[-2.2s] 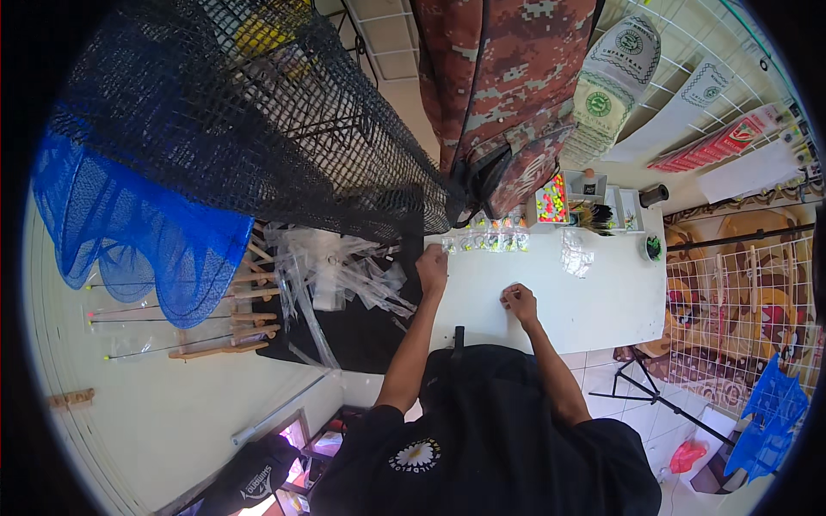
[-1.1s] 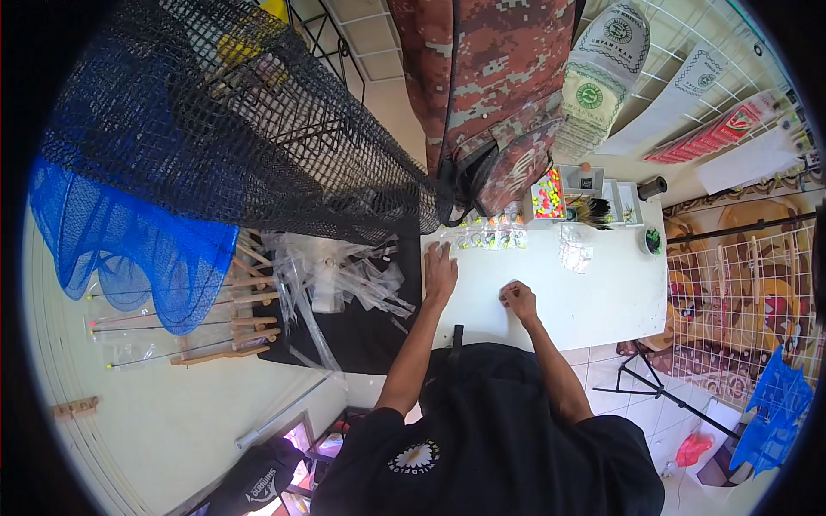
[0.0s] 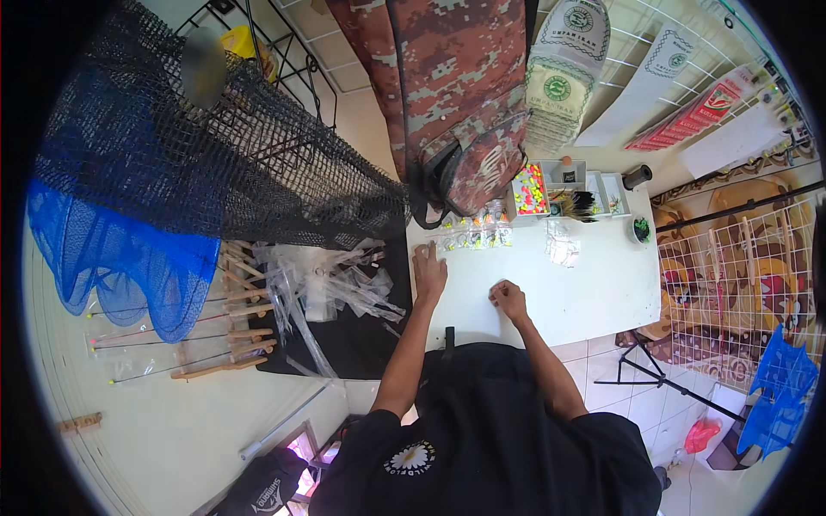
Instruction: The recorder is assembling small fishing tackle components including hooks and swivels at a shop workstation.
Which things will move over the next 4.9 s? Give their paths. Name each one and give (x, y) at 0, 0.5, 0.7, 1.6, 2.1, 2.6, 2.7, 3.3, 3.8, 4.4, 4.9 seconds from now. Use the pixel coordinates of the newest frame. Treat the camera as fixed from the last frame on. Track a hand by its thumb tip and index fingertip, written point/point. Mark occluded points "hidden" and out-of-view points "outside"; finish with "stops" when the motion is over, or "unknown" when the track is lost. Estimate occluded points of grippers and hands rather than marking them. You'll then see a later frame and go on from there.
small clear empty plastic bag: hidden hidden hidden (544, 254) (537, 287) (568, 283) stops
left hand: (443, 262)/(432, 241) (468, 286)/(458, 262) (485, 297)/(481, 275) (521, 314)/(515, 298) (544, 299)/(533, 285) (575, 286)/(572, 286) (577, 284)/(572, 283) (581, 287)/(573, 284) (586, 291)/(577, 282) (581, 285)/(576, 277) (578, 287)/(574, 278)
right hand: (494, 289)/(492, 291) (507, 291)/(505, 290) (531, 291)/(530, 289) (548, 262)/(557, 253) (554, 284)/(554, 279) (581, 286)/(578, 279) (581, 281)/(582, 272) (577, 281)/(574, 280) (582, 283)/(583, 278) stops

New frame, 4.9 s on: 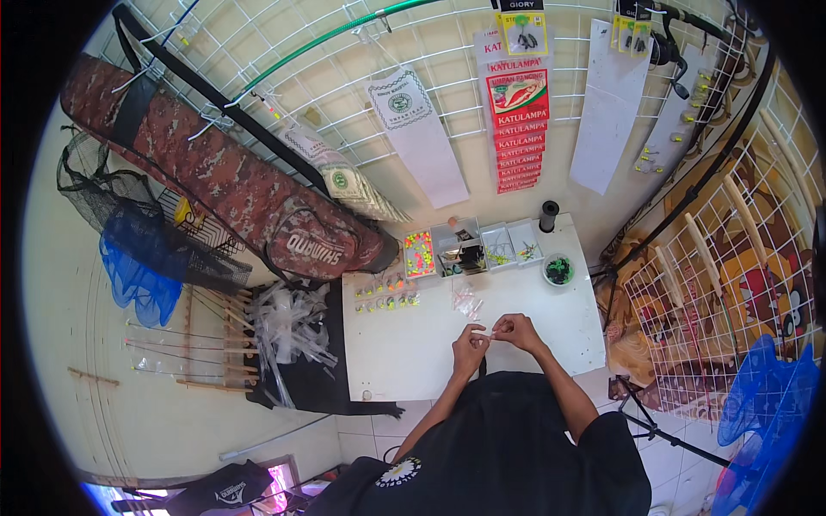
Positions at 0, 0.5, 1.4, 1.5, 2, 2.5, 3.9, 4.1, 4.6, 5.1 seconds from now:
small clear empty plastic bag: (489, 334) (483, 328) (487, 331) (488, 331) (487, 329) (482, 328) (473, 326) stops
left hand: (488, 338)/(483, 329) (488, 336)/(484, 322) (493, 341)/(486, 320) (493, 341)/(486, 320) (493, 339)/(485, 317) (491, 337)/(486, 316) (483, 352)/(470, 326) (477, 355)/(464, 332) (470, 358)/(458, 342) (469, 341)/(457, 324)
right hand: (493, 337)/(496, 331) (490, 328)/(490, 325) (493, 329)/(494, 326) (492, 329)/(492, 328) (491, 329)/(490, 330) (493, 326)/(490, 326) (497, 255)/(492, 252) (493, 254)/(489, 252) (494, 251)/(492, 248) (493, 234)/(495, 232)

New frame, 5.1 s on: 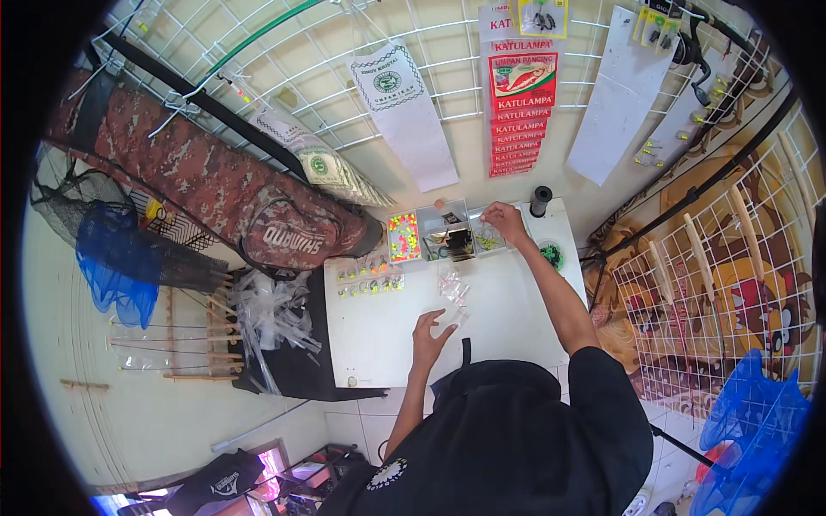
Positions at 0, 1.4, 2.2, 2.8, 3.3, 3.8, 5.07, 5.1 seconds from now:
swivel with yellow bead: (481, 217) (462, 296) (416, 297) (421, 293) (434, 282) (448, 271) (396, 278) (396, 277)
swivel with yellow bead: hidden hidden hidden hidden (472, 231) (454, 269) (396, 278) (396, 277)
left hand: (455, 328)/(443, 311) (459, 302)/(458, 296) (412, 298)/(409, 291) (418, 301)/(415, 294) (433, 289)/(431, 281) (450, 282)/(445, 265) (393, 285)/(391, 279) (393, 286)/(391, 280)
right hand: (481, 217)/(483, 215) (463, 301)/(466, 294) (478, 233)/(475, 230) (479, 230)/(479, 230) (475, 237)/(477, 233) (460, 275)/(459, 267) (483, 230)/(483, 229) (487, 231)/(486, 231)

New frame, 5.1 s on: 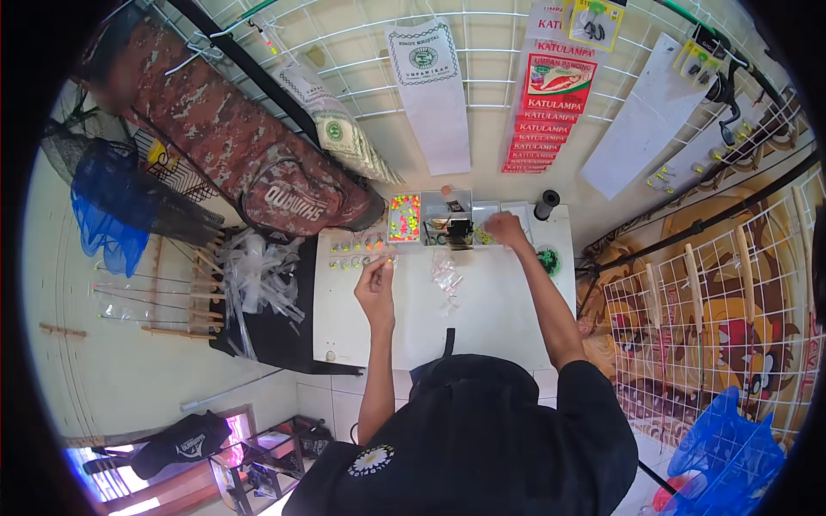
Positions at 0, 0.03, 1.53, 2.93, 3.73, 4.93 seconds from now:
swivel with yellow bead: (390, 259) (390, 259) (383, 265) (427, 283) (440, 294) (475, 294)
swivel with yellow bead: (390, 259) (390, 259) (383, 265) (429, 282) (441, 294) (475, 294)
swivel with yellow bead: hidden hidden hidden (432, 281) (443, 293) (477, 294)
left hand: (386, 267)/(385, 260) (386, 267)/(384, 261) (384, 270)/(383, 264) (428, 287)/(428, 278) (438, 300)/(442, 290) (473, 298)/(475, 290)
right hand: (481, 224)/(481, 223) (484, 226)/(483, 226) (482, 230)/(483, 229) (436, 285)/(436, 277) (445, 296)/(456, 290) (490, 316)/(503, 296)

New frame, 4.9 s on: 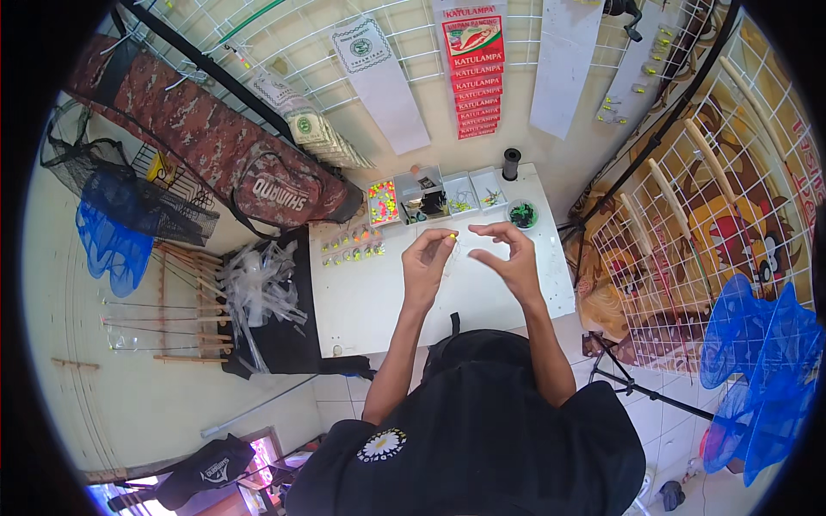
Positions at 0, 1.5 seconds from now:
swivel with yellow bead: (453, 237) (408, 246)
swivel with yellow bead: (453, 237) (408, 246)
swivel with yellow bead: (454, 237) (409, 246)
left hand: (451, 241)/(453, 235) (419, 255)/(413, 238)
right hand: (471, 255)/(479, 234) (414, 246)/(418, 240)

